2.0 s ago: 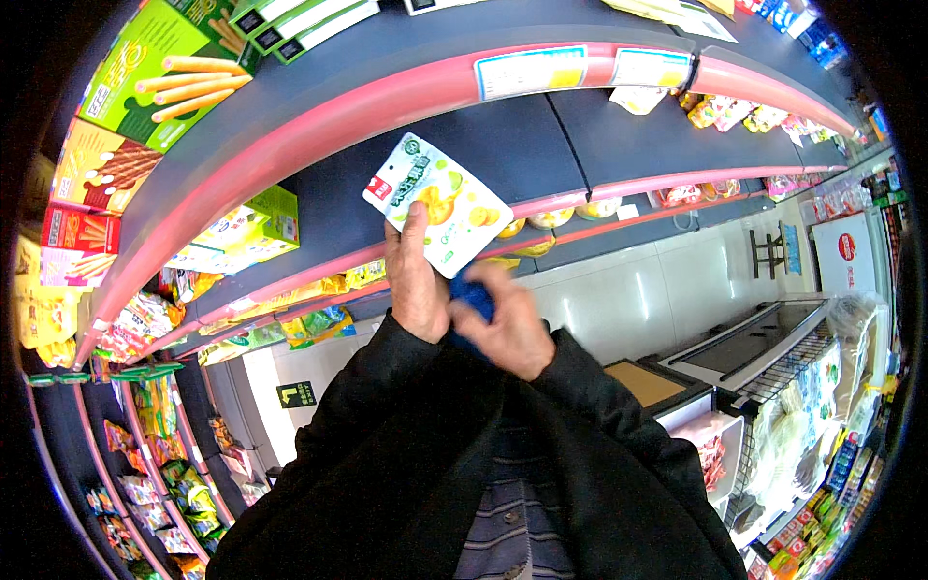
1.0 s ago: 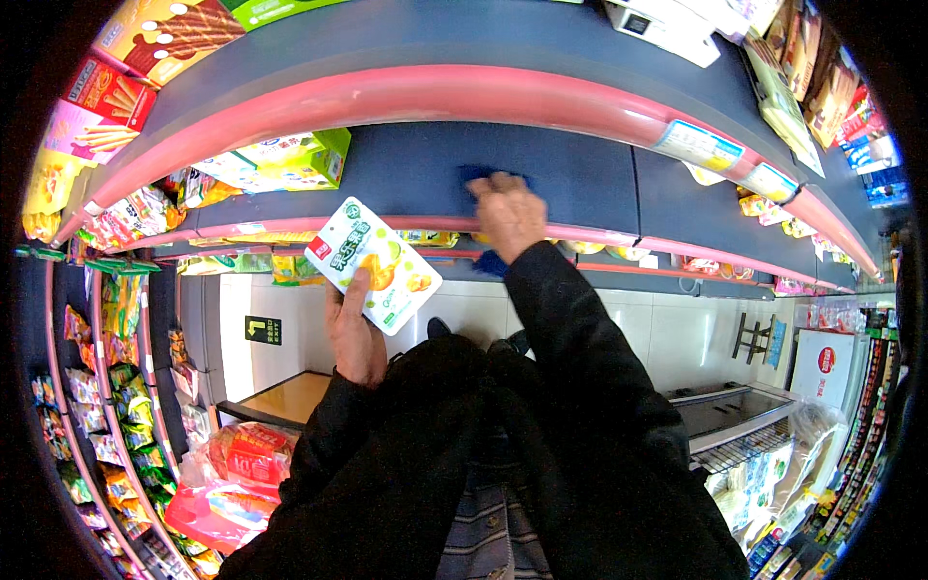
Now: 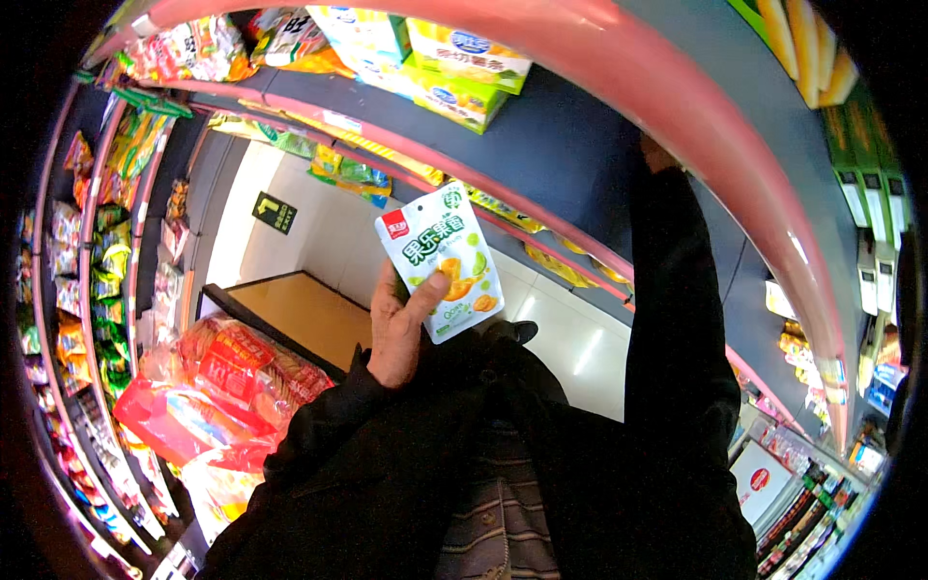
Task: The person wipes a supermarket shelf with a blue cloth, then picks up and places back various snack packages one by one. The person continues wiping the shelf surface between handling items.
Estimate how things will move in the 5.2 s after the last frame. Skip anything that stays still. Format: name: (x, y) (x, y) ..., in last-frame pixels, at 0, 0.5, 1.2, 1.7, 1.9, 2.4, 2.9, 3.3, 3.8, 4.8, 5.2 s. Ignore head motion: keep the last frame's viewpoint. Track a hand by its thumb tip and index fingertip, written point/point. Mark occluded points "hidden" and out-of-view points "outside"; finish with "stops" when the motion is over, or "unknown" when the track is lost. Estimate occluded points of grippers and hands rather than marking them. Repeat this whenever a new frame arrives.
blue cloth: (603, 169) (597, 138) (541, 169) (640, 215) (573, 207) (605, 329) (623, 379) (626, 385) (628, 388) (596, 370) (590, 358)
white fruit jelly pouch: (439, 261) (430, 260) (440, 248) (458, 234) (468, 223) (645, 246) (734, 242) (735, 228) (719, 209) (733, 223) (733, 223)
left hand: (439, 273)/(427, 245) (432, 273)/(421, 245) (440, 261)/(428, 234) (453, 247)/(436, 214) (458, 237)/(440, 199) (601, 239)/(598, 197) (709, 212)/(711, 183) (707, 194)/(709, 162) (701, 166)/(697, 137) (605, 55)/(590, 22) (609, 37)/(592, 6)
right hand: (648, 113)/(656, 96) (609, 145)/(600, 119) (539, 185)/(515, 165) (636, 233)/(634, 199) (546, 205)/(533, 181) (614, 336)/(624, 313) (626, 391)/(639, 371) (632, 395)/(642, 376) (634, 396)/(646, 377) (604, 381)/(615, 363) (597, 371)/(609, 353)

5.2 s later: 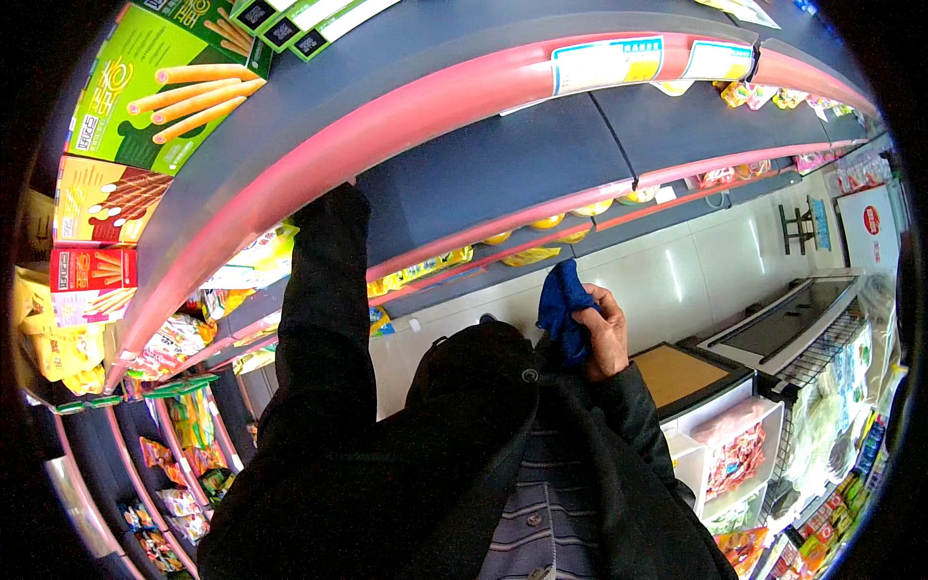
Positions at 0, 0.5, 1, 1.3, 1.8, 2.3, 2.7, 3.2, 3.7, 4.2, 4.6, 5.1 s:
blue cloth: (563, 309) (563, 304) (555, 291) (473, 276) (568, 231) (590, 300) (520, 331) (584, 298) (605, 304) (620, 309) stops
white fruit jelly pouch: hidden hidden (396, 197) (447, 224) (500, 261) (486, 206) (507, 192) (490, 193) (539, 161) (557, 139) (551, 138) (498, 118)
left hand: (337, 112)/(313, 107) (338, 115)/(315, 110) (375, 180)/(363, 163) (429, 229)/(419, 210) (479, 252)/(477, 236) (448, 193)/(454, 176) (461, 179)/(485, 162) (455, 184)/(452, 169) (509, 154)/(506, 145) (533, 139)/(523, 122) (545, 163)/(527, 136) (491, 136)/(469, 113)
right hand: (578, 313)/(577, 289) (579, 308)/(577, 282) (567, 281)/(572, 255) (485, 287)/(490, 239) (573, 221)/(582, 187) (590, 298)/(591, 264) (538, 337)/(536, 304) (586, 293)/(589, 276) (608, 300)/(610, 283) (625, 298)/(624, 284) stops

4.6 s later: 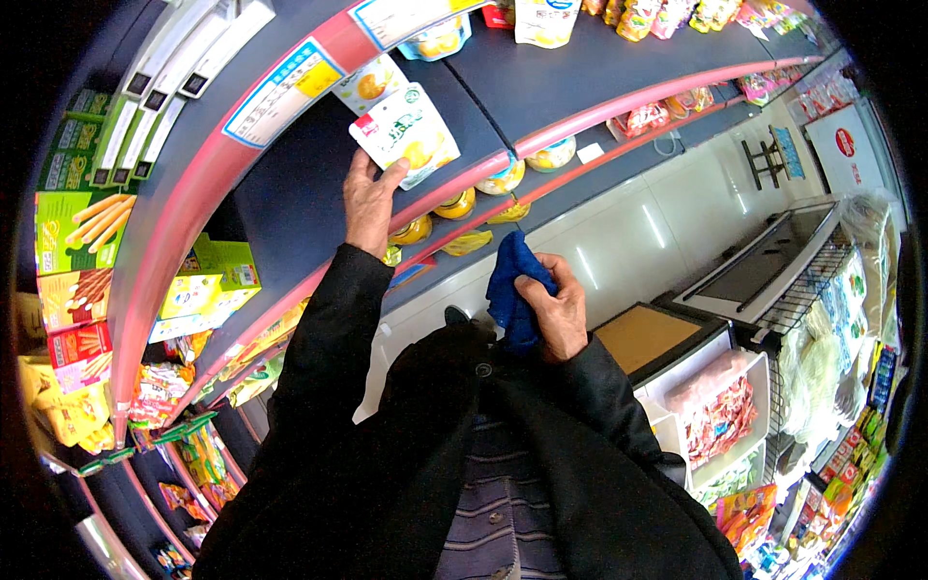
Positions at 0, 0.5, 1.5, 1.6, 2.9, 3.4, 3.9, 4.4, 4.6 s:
blue cloth: (516, 290) (516, 289) (498, 288) (494, 288) hidden hidden (299, 249) stops
white fruit jelly pouch: (406, 135) (349, 134) (394, 119) stops
green potato sticks box: (190, 294) (190, 294) (190, 294) (190, 294) (190, 294) (190, 294) (200, 302) (203, 312) (204, 316)
left hand: (406, 161)/(391, 139) (350, 152)/(333, 135) (387, 136)/(353, 118) (379, 151)/(348, 133) (317, 415)/(315, 410) (274, 373)/(266, 364) (231, 274)/(188, 309) (215, 257)/(184, 294) (214, 260)/(177, 298)
right hand: (520, 279)/(523, 263) (520, 278)/(522, 263) (502, 275)/(505, 261) (496, 276)/(498, 261) (275, 166)/(267, 152) (307, 169)/(291, 164) (324, 254)/(299, 249) (320, 256)/(296, 249) (316, 257)/(293, 251)

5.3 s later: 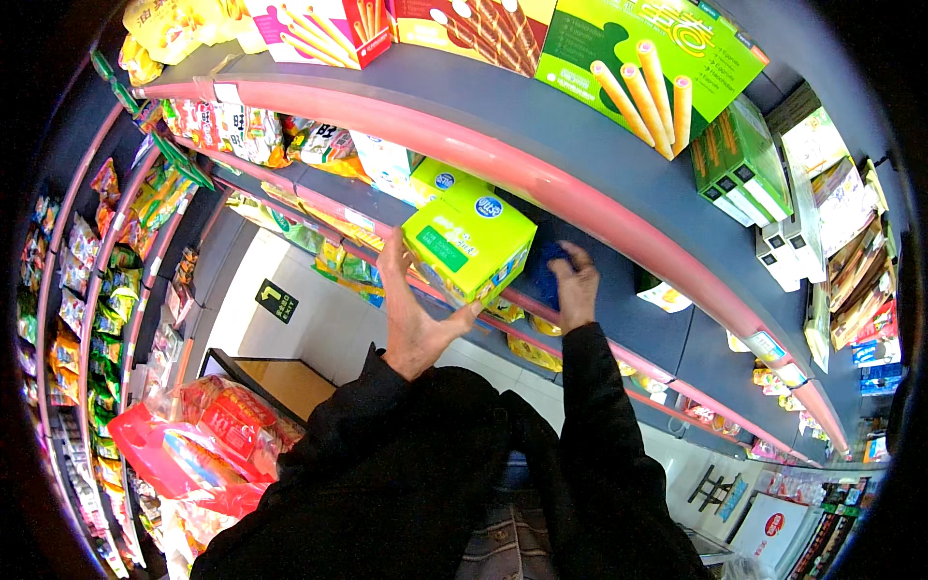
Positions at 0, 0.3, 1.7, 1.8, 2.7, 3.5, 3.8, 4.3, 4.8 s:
blue cloth: (548, 271) (581, 283) (562, 375) (563, 379) (547, 367) (584, 344) (505, 375) (530, 402) (545, 419)
green potato sticks box: (468, 241) (481, 279) (549, 299) (547, 300) (519, 284) (524, 276) (516, 268) (595, 252) (602, 240)
left hand: (473, 305)/(395, 231) (473, 336)/(426, 254) (502, 299)/(466, 237) (499, 294)/(471, 238) (467, 265)/(487, 239) (489, 274)/(473, 220) (481, 266)/(464, 213) (586, 237)/(569, 186) (587, 236)/(592, 181)
right hand: (554, 263)/(557, 244) (583, 284)/(589, 258) (578, 334)/(568, 301) (582, 336)/(568, 303) (583, 328)/(570, 312) (572, 342)/(595, 320) (499, 376)/(515, 352) (536, 391)/(541, 380) (560, 410)/(562, 399)

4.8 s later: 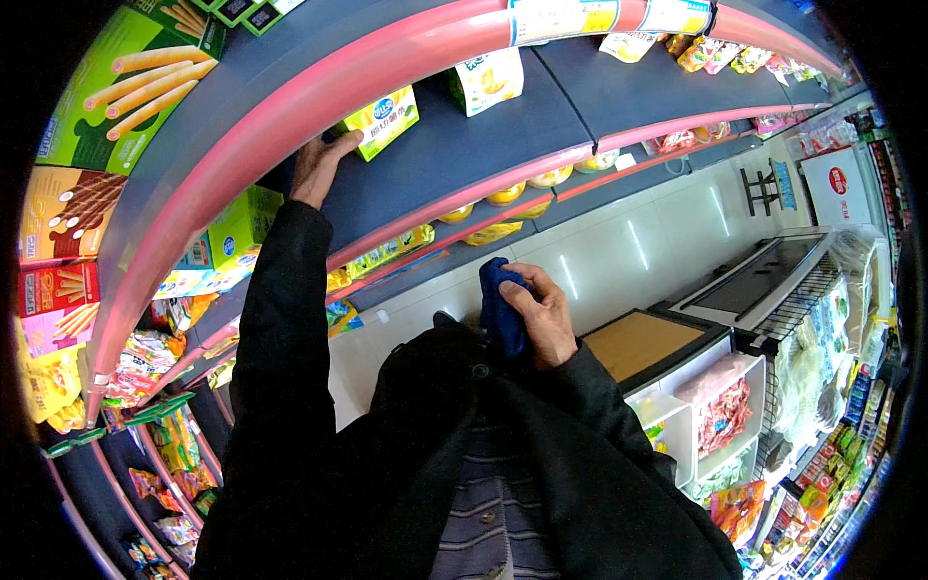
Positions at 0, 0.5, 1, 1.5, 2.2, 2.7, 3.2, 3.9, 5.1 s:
blue cloth: (503, 306) (522, 308) (507, 305) (465, 311) (445, 312) (364, 291) (337, 277) (285, 293) (416, 327)
green potato sticks box: (377, 120) (397, 102) hidden hidden hidden hidden hidden hidden (380, 117)
green potato sticks box: (244, 226) (244, 226) (244, 226) (252, 245) (270, 234) (265, 235) (267, 243) (296, 267) (326, 275)
left hand: (362, 135)/(324, 94) (363, 110)/(352, 86) (357, 179)/(319, 154) (264, 266)/(231, 266) (250, 234)/(247, 221) (238, 253)/(245, 237) (231, 269)/(243, 247) (279, 296)/(271, 272) (266, 319)/(275, 270)
right hand: (505, 286)/(502, 271) (527, 285)/(523, 273) (514, 282)/(511, 268) (461, 287)/(460, 274) (441, 292)/(442, 280) (341, 274)/(347, 238) (308, 259)/(321, 214) (302, 312)/(283, 278) (390, 273)/(392, 247)

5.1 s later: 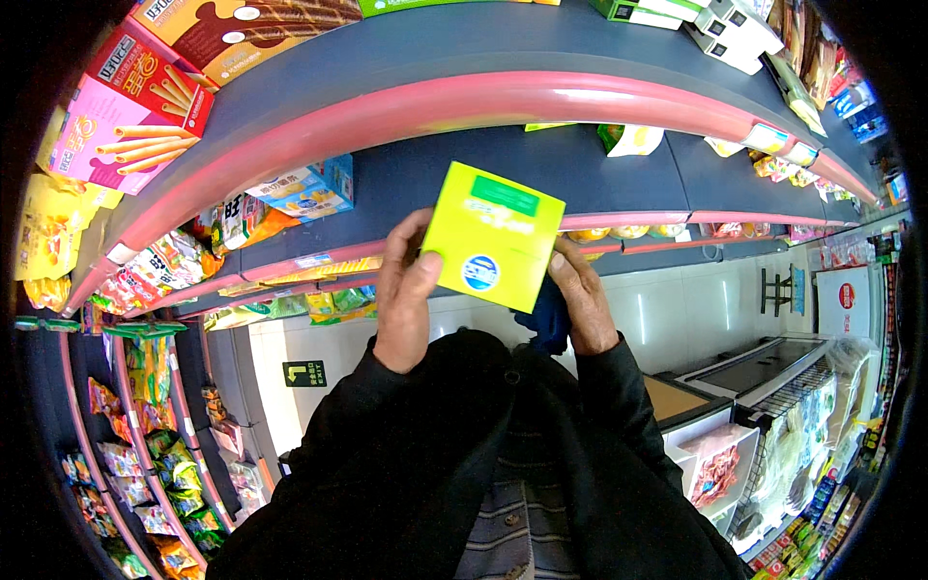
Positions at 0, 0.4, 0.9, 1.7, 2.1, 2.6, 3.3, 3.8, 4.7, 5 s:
blue cloth: (547, 315) (560, 320) (565, 331) (588, 317) (598, 226) (551, 261) (602, 283) (608, 280) (616, 249) (627, 252)
green potato sticks box: (492, 236) (548, 239) (559, 254) (555, 241) (517, 219) (534, 190) (547, 195) (551, 209) (566, 223) (575, 207)
left hand: (425, 254)/(427, 212) (511, 269)/(497, 225) (562, 290)/(546, 242) (524, 271)/(539, 234) (502, 243)/(520, 219) (476, 198)/(519, 188) (477, 197)/(536, 191) (494, 231)/(515, 208) (521, 227)/(530, 221) (539, 225)/(545, 216)
right hand: (552, 257)/(538, 238) (589, 249)/(558, 249) (591, 256)/(560, 250) (609, 240)/(595, 229) (593, 249)/(600, 208) (540, 300)/(536, 271) (594, 265)/(597, 227) (595, 273)/(605, 243) (605, 280)/(612, 257) (620, 257)/(628, 235)

